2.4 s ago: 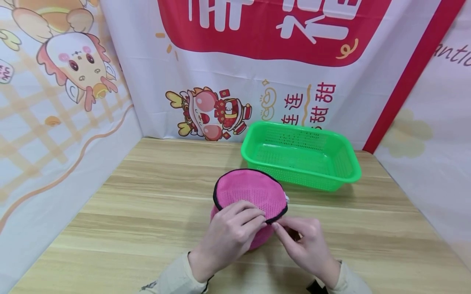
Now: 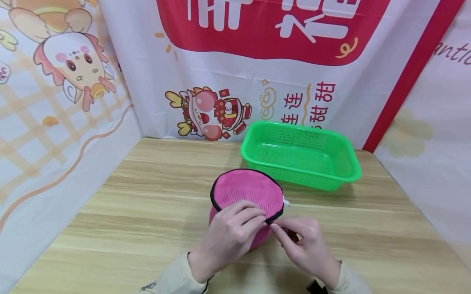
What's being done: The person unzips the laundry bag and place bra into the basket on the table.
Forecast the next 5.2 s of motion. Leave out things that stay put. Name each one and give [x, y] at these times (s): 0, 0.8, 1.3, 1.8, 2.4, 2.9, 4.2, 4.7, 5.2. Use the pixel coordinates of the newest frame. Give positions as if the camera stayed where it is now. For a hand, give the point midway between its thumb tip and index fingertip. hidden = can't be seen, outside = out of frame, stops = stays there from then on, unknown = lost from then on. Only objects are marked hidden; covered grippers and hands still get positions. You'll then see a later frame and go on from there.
left hand: [263, 221] [262, 221] [263, 220] [264, 221] [263, 221] [263, 222] [262, 222] [253, 215] [228, 201]
right hand: [267, 227] [273, 222] [272, 223] [269, 225] [273, 223] [269, 227] [278, 219] [284, 220] [293, 218]

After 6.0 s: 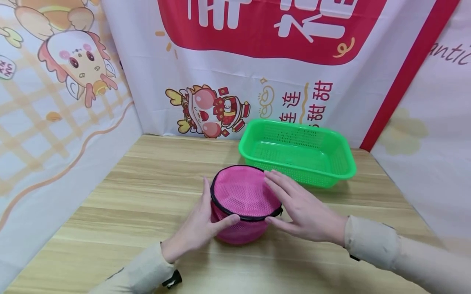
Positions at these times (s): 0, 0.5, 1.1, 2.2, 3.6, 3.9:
right hand: [261, 199] [242, 207] [235, 210] [233, 211] [255, 198] [265, 195]

